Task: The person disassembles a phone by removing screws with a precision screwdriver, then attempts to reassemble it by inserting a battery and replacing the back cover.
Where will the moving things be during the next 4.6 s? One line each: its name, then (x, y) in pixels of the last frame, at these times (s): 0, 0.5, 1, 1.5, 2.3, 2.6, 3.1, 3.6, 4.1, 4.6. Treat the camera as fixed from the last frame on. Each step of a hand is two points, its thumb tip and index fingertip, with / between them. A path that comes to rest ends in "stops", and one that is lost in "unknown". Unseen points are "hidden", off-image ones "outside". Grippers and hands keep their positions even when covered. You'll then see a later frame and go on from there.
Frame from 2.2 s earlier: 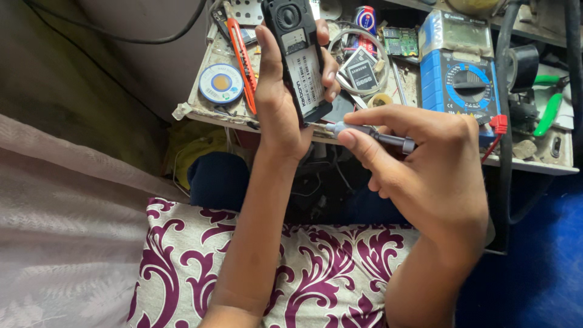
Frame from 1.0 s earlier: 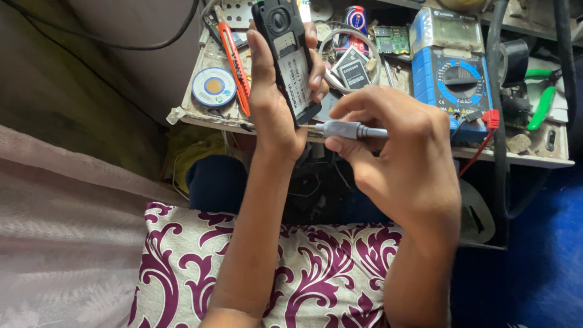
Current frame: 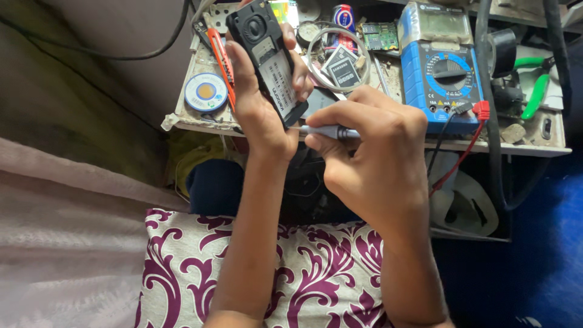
grey precision screwdriver: (337, 132) (343, 133) (346, 134) (383, 108) (370, 105) (369, 106) (364, 110) (362, 108) stops
left hand: (225, 47)/(270, 27) (228, 48)/(254, 8) (232, 50)/(259, 10) (215, 52)/(248, 11) (214, 53)/(263, 22) (215, 52)/(264, 21) (223, 58)/(250, 17) (234, 61)/(266, 26) (232, 62)/(270, 38) (226, 62)/(265, 37)
right hand: (310, 136)/(314, 119) (309, 128)/(326, 118) (319, 124)/(319, 118) (361, 114)/(373, 99) (355, 97)/(359, 91) (353, 98)/(355, 92) (352, 93)/(363, 95) (338, 107)/(349, 70) (342, 108)/(345, 74) (333, 101)/(347, 71)

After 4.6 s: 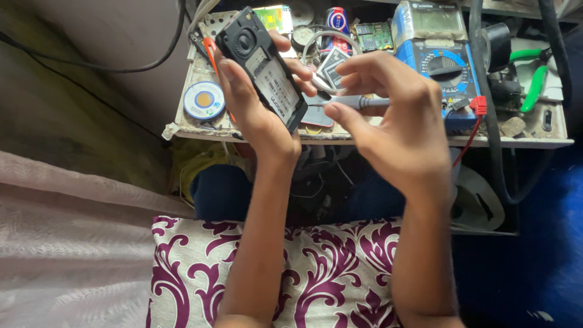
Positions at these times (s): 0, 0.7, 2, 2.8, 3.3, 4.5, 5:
left hand: (220, 69)/(257, 42) (221, 66)/(261, 44) (218, 64)/(257, 42) (219, 65)/(252, 42) (222, 64)/(255, 43) (223, 57)/(257, 37) (218, 53)/(256, 28)
right hand: (327, 102)/(338, 72) (336, 101)/(340, 89) (318, 110)/(328, 90) (323, 98)/(333, 94) (323, 105)/(335, 89) (322, 104)/(333, 90) (320, 97)/(334, 87)

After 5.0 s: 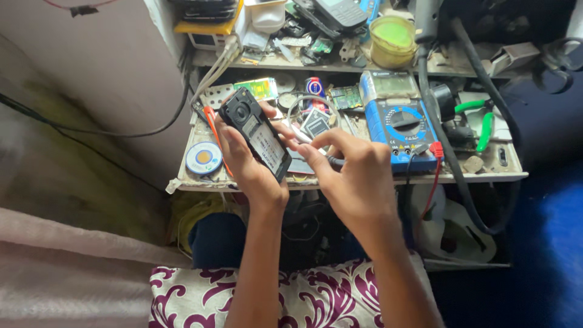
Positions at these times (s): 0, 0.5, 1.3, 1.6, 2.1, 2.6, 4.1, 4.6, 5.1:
black Karbonn phone: (257, 134) (255, 134) (259, 136) (254, 136) (269, 137) (263, 135) (208, 149) (233, 137) (216, 145)
grey precision screwdriver: (333, 161) (331, 159) (329, 159) (351, 137) (345, 136) (360, 147) stops
black and red phone back cover: (300, 164) (300, 164) (300, 164) (300, 164) (300, 164) (300, 164) (268, 129) (277, 120) (278, 127)
left hand: (218, 130)/(248, 105) (216, 129)/(245, 103) (224, 128)/(249, 107) (213, 127)/(239, 108) (271, 129)/(236, 99) (257, 127)/(218, 102) (187, 137)/(190, 121) (248, 121)/(206, 106) (192, 135)/(194, 119)
right hand: (303, 154)/(314, 145) (300, 160)/(315, 146) (307, 164)/(312, 149) (324, 136)/(336, 128) (335, 135)/(335, 128) (331, 142)/(338, 131) (311, 150)/(306, 145) (303, 132)/(301, 129) (294, 143)/(296, 131)

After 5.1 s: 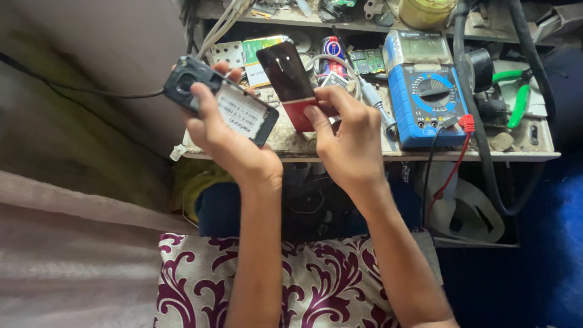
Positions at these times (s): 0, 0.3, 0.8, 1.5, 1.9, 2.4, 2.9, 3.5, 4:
black Karbonn phone: (222, 102) (214, 106) (250, 113) (304, 107) (301, 102) (276, 92) (232, 100) (197, 119) (218, 115)
black and red phone back cover: (291, 87) (294, 91) (287, 133) stops
black and silver phone battery: (333, 84) (333, 84) (333, 84) (333, 84) (336, 92) (333, 87) (345, 62) (326, 97) (329, 102)
left hand: (196, 87)/(198, 69) (184, 99)/(184, 73) (227, 93)/(222, 63) (294, 104)/(263, 58) (290, 96)/(253, 53) (259, 96)/(220, 51) (198, 90)/(205, 70) (151, 115)/(149, 68) (183, 103)/(179, 62)
right hand: (310, 104)/(313, 91) (306, 108)/(306, 90) (341, 123)/(336, 107) (360, 85)/(355, 73) (335, 103)/(338, 79) (334, 98)/(335, 68) (352, 45)/(346, 41) (338, 97)/(329, 74) (335, 104)/(324, 88)

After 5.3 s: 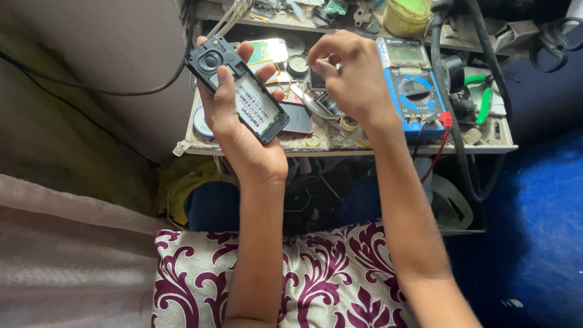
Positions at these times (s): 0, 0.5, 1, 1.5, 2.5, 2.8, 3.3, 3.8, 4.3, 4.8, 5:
black Karbonn phone: (238, 90) (244, 89) (285, 97) (294, 99) (302, 107) (306, 107) (305, 110) (300, 116) (296, 115) (300, 114) (301, 115)
black and silver phone battery: (319, 77) (341, 59) (337, 92) (326, 107) (325, 99) (319, 107) (321, 119) (319, 125) (314, 122) (317, 123) (320, 128)
left hand: (219, 71)/(202, 41) (213, 76)/(228, 49) (262, 81)/(285, 60) (272, 81)/(294, 60) (285, 86)/(299, 77) (286, 86)/(302, 79) (274, 89)/(307, 80) (266, 94)/(301, 85) (259, 92)/(296, 83) (262, 91)/(296, 81) (266, 94)/(304, 85)
right hand: (312, 64)/(310, 56) (348, 54)/(345, 22) (345, 88)/(352, 51) (333, 102)/(334, 82) (325, 90)/(329, 74) (319, 102)/(313, 78) (316, 110)/(309, 93) (324, 139)/(311, 112) (312, 127)/(306, 104) (309, 124)/(308, 104) (314, 133)/(314, 110)

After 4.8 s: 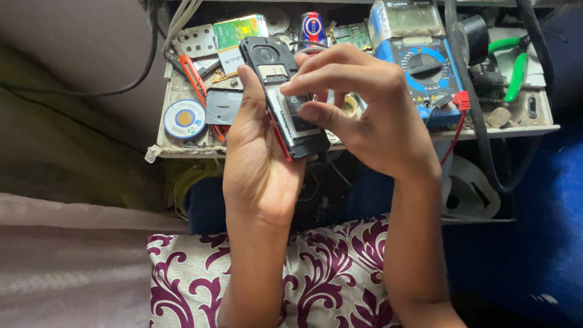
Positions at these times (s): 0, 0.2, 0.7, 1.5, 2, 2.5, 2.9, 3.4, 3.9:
black Karbonn phone: (284, 98) (285, 99) (294, 103) (300, 105) (296, 113) (307, 112) stops
black and silver phone battery: (302, 109) (302, 117) (313, 117) (309, 120) (304, 127) (312, 133) stops
left hand: (233, 74)/(277, 56) (238, 78)/(287, 61) (247, 77)/(296, 65) (249, 77)/(297, 59) (254, 85)/(290, 70) (271, 85)/(302, 66) (270, 91)/(297, 81) stops
right hand: (295, 111)/(289, 87) (298, 123)/(294, 95) (313, 104)/(309, 89) (334, 101)/(327, 88) (314, 142)/(298, 128) (317, 145)/(293, 123) (310, 152)/(295, 127) (304, 147)/(296, 120) (307, 148)/(302, 124)

